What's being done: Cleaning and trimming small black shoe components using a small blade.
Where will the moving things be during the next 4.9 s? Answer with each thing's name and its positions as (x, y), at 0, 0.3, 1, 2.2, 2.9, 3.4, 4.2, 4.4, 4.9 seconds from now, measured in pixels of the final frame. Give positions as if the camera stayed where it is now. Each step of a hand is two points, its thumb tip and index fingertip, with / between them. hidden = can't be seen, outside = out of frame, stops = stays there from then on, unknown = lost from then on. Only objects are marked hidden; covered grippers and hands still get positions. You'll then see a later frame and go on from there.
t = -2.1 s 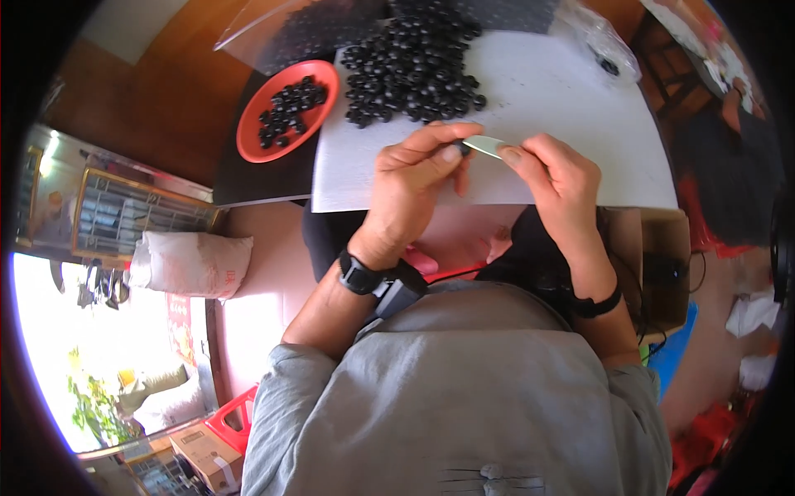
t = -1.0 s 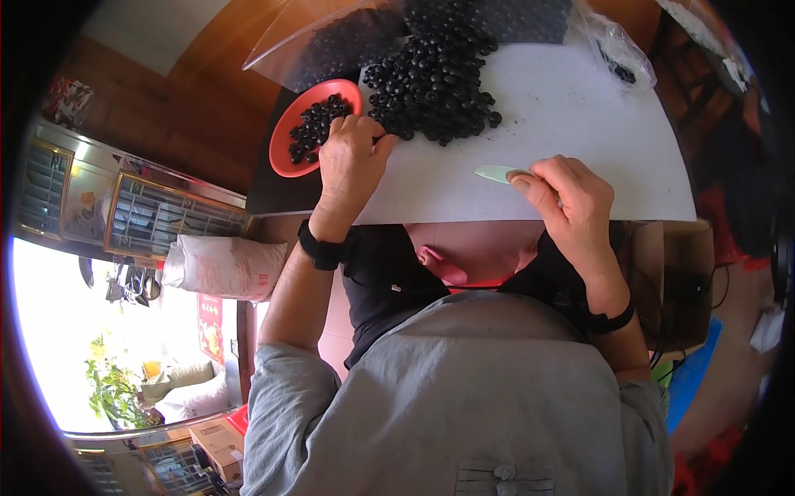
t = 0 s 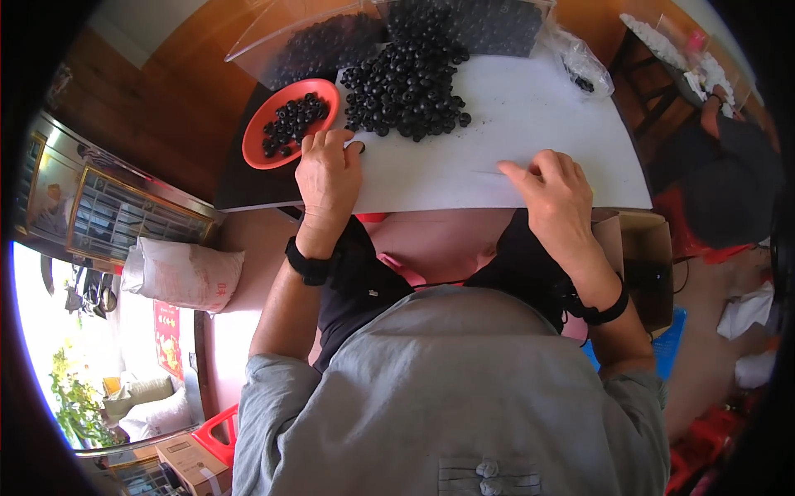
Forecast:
small knife: (494, 170) (476, 173) (473, 149) (468, 158) (470, 161) (470, 161) (471, 169) (467, 172) (464, 176)
small round black shoe component: (359, 146) (369, 147) (417, 147) (445, 159) (445, 159) (448, 161) (398, 141) hidden hidden
left hand: (352, 145)/(352, 140) (364, 148)/(364, 143) (409, 150)/(421, 138) (440, 161)/(454, 145) (440, 161)/(456, 143) (442, 164)/(458, 148) (392, 150)/(406, 130) (295, 117)/(300, 101) (354, 134)/(344, 120)
right hand: (526, 180)/(507, 167) (491, 173)/(497, 168) (486, 151)/(499, 157) (481, 161)/(505, 175) (483, 162)/(504, 176) (482, 162)/(506, 177) (484, 167)/(504, 179) (480, 171)/(503, 179) (478, 174)/(502, 182)

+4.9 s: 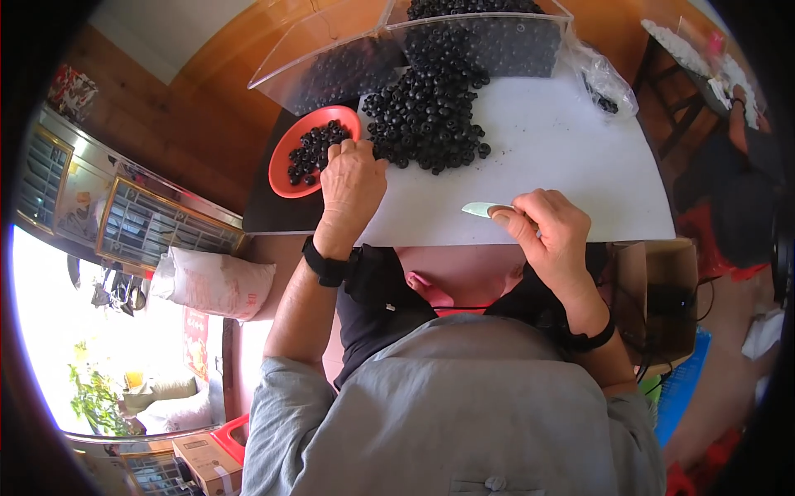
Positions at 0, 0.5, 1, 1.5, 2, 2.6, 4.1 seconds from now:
small knife: (482, 210) (484, 206) (485, 205) (486, 206) (487, 208) (485, 206) (488, 182)
small round black shoe component: hidden hidden (397, 156) (392, 161) (388, 182) hidden (424, 191)
left hand: (377, 162)/(367, 147) (399, 166)/(391, 152) (389, 171)/(388, 158) (397, 167)/(390, 157) (383, 195)/(378, 178) (379, 187)/(381, 179) (416, 192)/(431, 175)
right hand: (496, 208)/(520, 216) (497, 208)/(520, 215) (498, 208)/(522, 215) (498, 209)/(522, 215) (497, 210)/(523, 215) (497, 209)/(519, 215) (499, 193)/(514, 192)

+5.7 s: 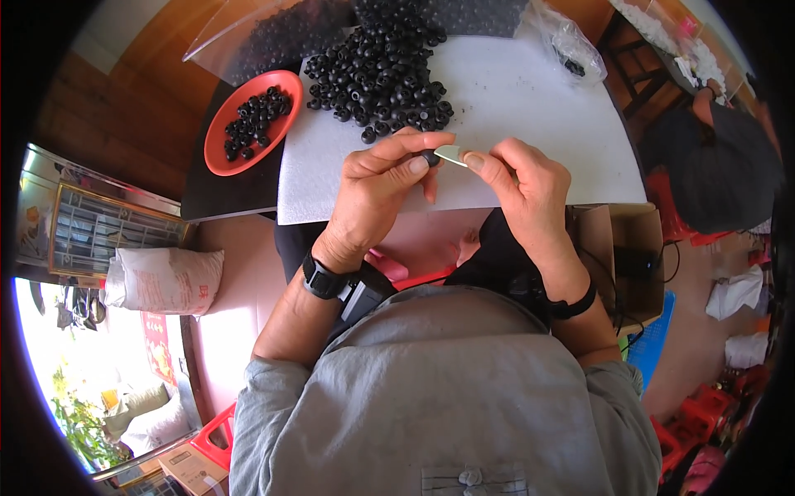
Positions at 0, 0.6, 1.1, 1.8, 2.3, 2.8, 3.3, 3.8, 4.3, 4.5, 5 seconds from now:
small knife: (453, 155) (452, 155) (453, 156) (456, 154) (471, 164) (481, 149) (480, 154) (481, 145) (490, 133) (500, 129) (502, 126)
left hand: (427, 163)/(447, 139) (427, 161)/(447, 139) (427, 163)/(446, 141) (428, 163)/(446, 142) (423, 164)/(443, 141) (320, 128)/(316, 115) (351, 151)/(356, 134) (345, 132)/(347, 129) (356, 130)/(351, 125) (360, 135)/(356, 128) (358, 141)/(363, 130)
right hand: (467, 156)/(502, 176) (467, 155)/(500, 174) (464, 159)/(498, 175) (473, 156)/(494, 173) (484, 165)/(500, 175) (499, 150)/(517, 169) (496, 155)/(519, 174) (497, 146)/(518, 166) (502, 144)/(513, 157) (511, 139)/(518, 155) (511, 132)/(517, 148)

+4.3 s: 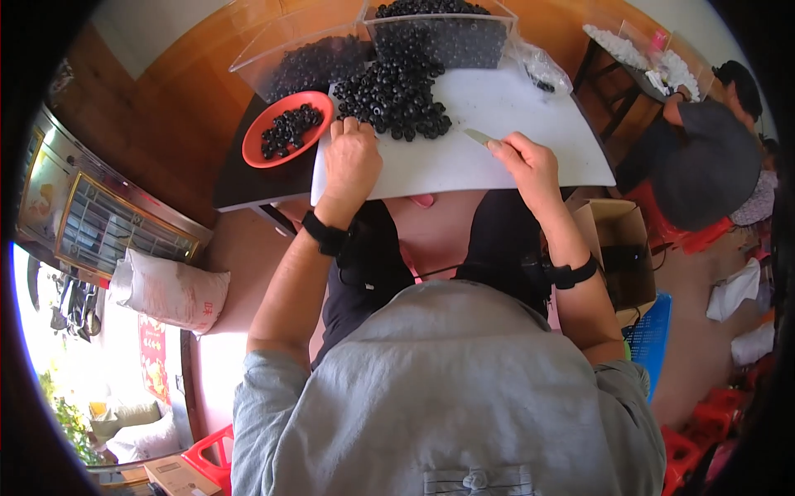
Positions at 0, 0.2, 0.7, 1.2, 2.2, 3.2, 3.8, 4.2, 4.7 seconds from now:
small knife: (482, 138) (489, 135) (491, 132) (494, 131) (475, 143) (440, 149) stops
small round black shoe component: hidden hidden hidden (385, 138) (421, 145) stops
left hand: (374, 140)/(370, 137) (379, 144)/(375, 138) (377, 148)/(381, 139) (381, 142)/(387, 132) (414, 145)/(426, 133) (414, 149)/(427, 136) stops
right hand: (492, 144)/(501, 157) (498, 141)/(505, 156) (498, 135)/(504, 150) (502, 135)/(507, 153) (486, 144)/(501, 158) (454, 150)/(475, 162) stops

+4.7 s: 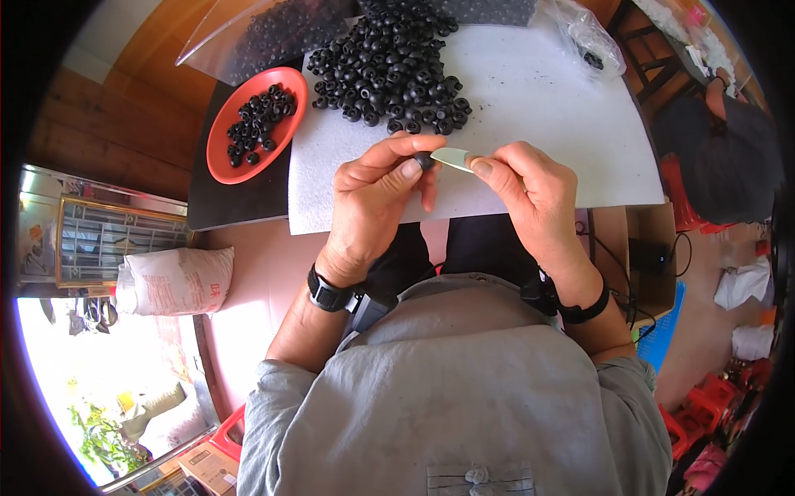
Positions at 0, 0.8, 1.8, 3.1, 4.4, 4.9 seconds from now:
small knife: (455, 159) (451, 161) (450, 177) (503, 152) (486, 146) (475, 152)
small round black shoe component: hidden hidden hidden (390, 148) (443, 159) (444, 156)
left hand: (417, 164)/(436, 141) (417, 166)/(436, 146) (422, 168)/(441, 148) (381, 145)/(373, 141) (438, 160)/(451, 144) (444, 162)/(463, 136)
right hand: (475, 161)/(497, 174) (467, 166)/(496, 176) (474, 174)/(494, 178) (518, 154)/(539, 164) (507, 151)/(519, 164) (497, 153)/(512, 166)

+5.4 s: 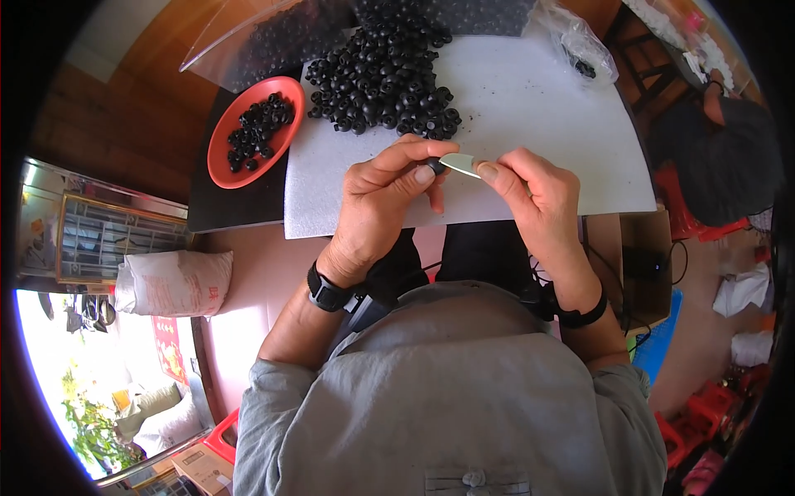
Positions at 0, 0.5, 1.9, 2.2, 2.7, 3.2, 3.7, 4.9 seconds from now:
small knife: (463, 165) (460, 167) (499, 156) (499, 158) (491, 162) (470, 152) (501, 157) (456, 160)
small round black shoe component: hidden hidden hidden hidden hidden (375, 153) (417, 158) (430, 165)
left hand: (433, 171)/(453, 148) (433, 172)/(452, 152) (364, 150)/(360, 135) (429, 148)/(437, 130) (417, 160)/(428, 145) (365, 148)/(381, 137) (406, 155)/(428, 136) (426, 169)/(446, 144)
right hand: (485, 164)/(501, 178) (475, 170)/(500, 183) (521, 158)/(537, 173) (517, 159)/(535, 172) (508, 166)/(528, 177) (483, 161)/(500, 157) (513, 164)/(530, 164) (473, 163)/(505, 183)

